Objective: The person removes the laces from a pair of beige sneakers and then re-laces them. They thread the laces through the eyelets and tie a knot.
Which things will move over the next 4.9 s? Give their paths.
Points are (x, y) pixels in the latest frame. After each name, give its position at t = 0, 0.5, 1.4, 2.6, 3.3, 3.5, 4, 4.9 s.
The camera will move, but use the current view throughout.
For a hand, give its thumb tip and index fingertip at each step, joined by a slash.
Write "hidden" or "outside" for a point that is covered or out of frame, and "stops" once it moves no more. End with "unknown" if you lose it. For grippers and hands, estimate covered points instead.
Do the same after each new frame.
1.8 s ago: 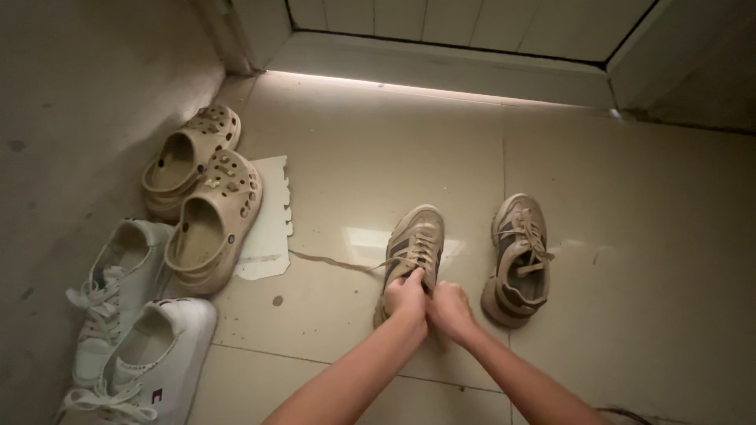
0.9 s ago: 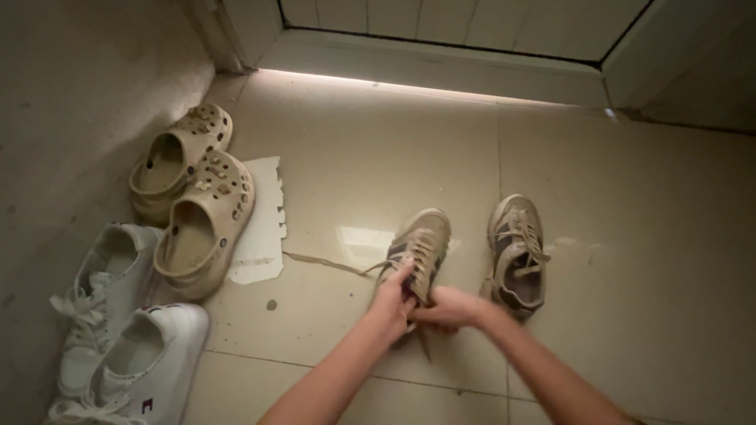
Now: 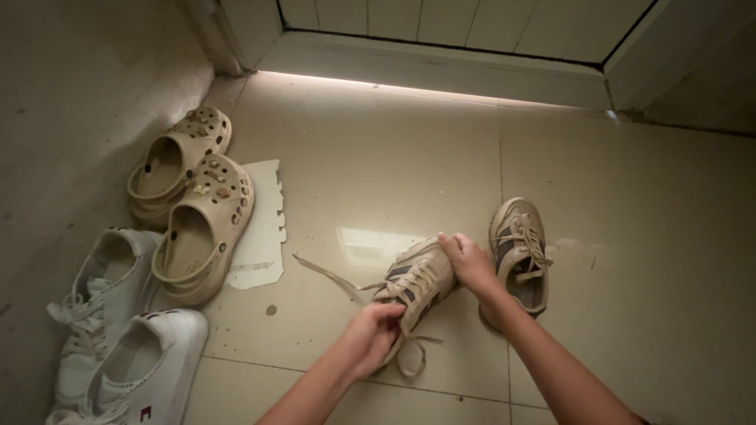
beige shoelace: (409, 287) (402, 279) (404, 263) (412, 256) (416, 250) (417, 252) (427, 247) (420, 261)
left hand: (401, 306)/(415, 295) (382, 276)/(394, 279) (360, 283)/(362, 300) (372, 216)/(382, 220) (416, 195)/(422, 198) (413, 201)/(416, 205) (431, 249)/(413, 224) (426, 248)/(421, 257)
right hand: (440, 234)/(447, 245) (453, 251)/(460, 257) (439, 292)/(460, 312) (493, 251)/(498, 245) (422, 233)/(415, 237) (419, 233)/(414, 240) (426, 220)/(424, 230) (430, 222)/(437, 218)

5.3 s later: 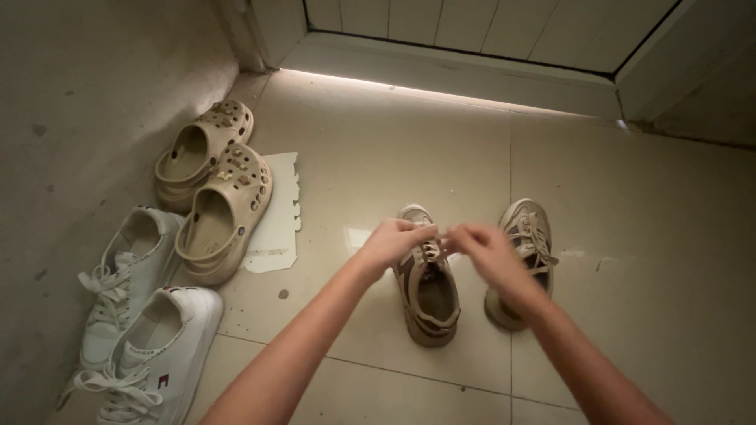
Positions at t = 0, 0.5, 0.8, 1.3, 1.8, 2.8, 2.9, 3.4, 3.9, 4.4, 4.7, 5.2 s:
left hand: (434, 229)/(430, 237) (391, 250)/(380, 250) (402, 271)/(387, 267) (420, 250)/(412, 250) (408, 252)/(401, 263) (428, 237)/(437, 230) (427, 239)/(435, 231) (431, 247)/(428, 242) (432, 244)/(421, 235) (430, 254)/(427, 254) (429, 250)/(425, 250) (428, 244)/(426, 249)
right hand: (449, 228)/(438, 238) (505, 236)/(521, 242) (485, 254)/(497, 240) (449, 248)/(453, 261) (462, 249)/(464, 265) (445, 238)/(436, 230) (445, 237)/(436, 229) (440, 246)/(435, 239) (435, 246)/(431, 252) (442, 246)/(435, 250) (438, 256)/(439, 252) (434, 257)/(443, 249)

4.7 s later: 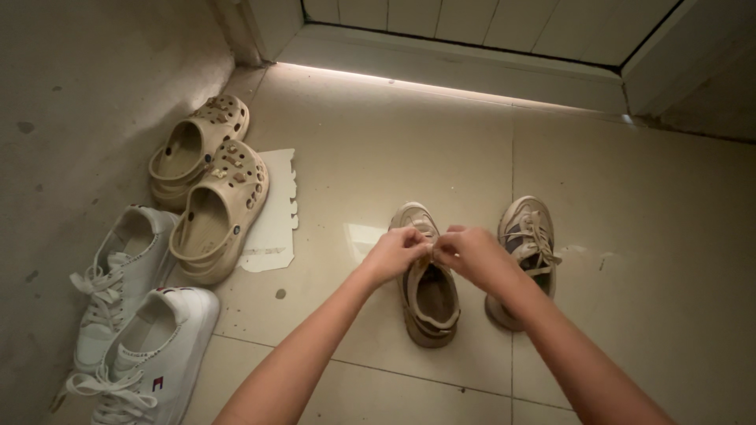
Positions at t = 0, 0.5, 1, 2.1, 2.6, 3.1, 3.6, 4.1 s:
left hand: (428, 248)/(424, 248) (426, 242)/(425, 247) (432, 242)/(428, 254) (410, 239)/(405, 251) (390, 246)/(388, 248) (387, 247)/(395, 250) (384, 248)/(394, 250) (381, 259)/(390, 264)
right hand: (437, 255)/(438, 250) (433, 255)/(441, 247) (441, 260)/(433, 247) (452, 251)/(446, 245) (461, 248)/(472, 250) (474, 244)/(467, 248) (465, 244)/(467, 249) (466, 248)/(470, 246)

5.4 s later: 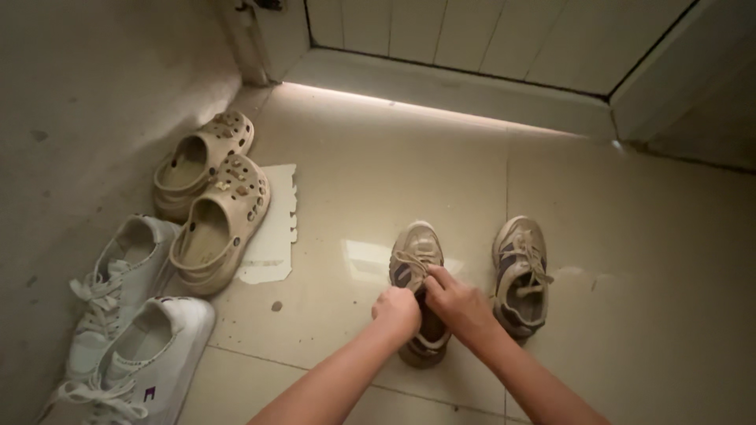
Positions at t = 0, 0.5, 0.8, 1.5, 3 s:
beige sneaker with dark stripes: (520, 277) (520, 277) (520, 277) (520, 277) (493, 286)
left hand: (409, 315)/(405, 308) (408, 313)/(405, 308) (410, 309)/(407, 305) (410, 307)/(401, 305) (418, 283)/(417, 284)
right hand: (433, 292)/(431, 283) (425, 294)/(421, 281) (424, 289)/(425, 278) (427, 286)/(432, 269) (505, 279)/(519, 266)

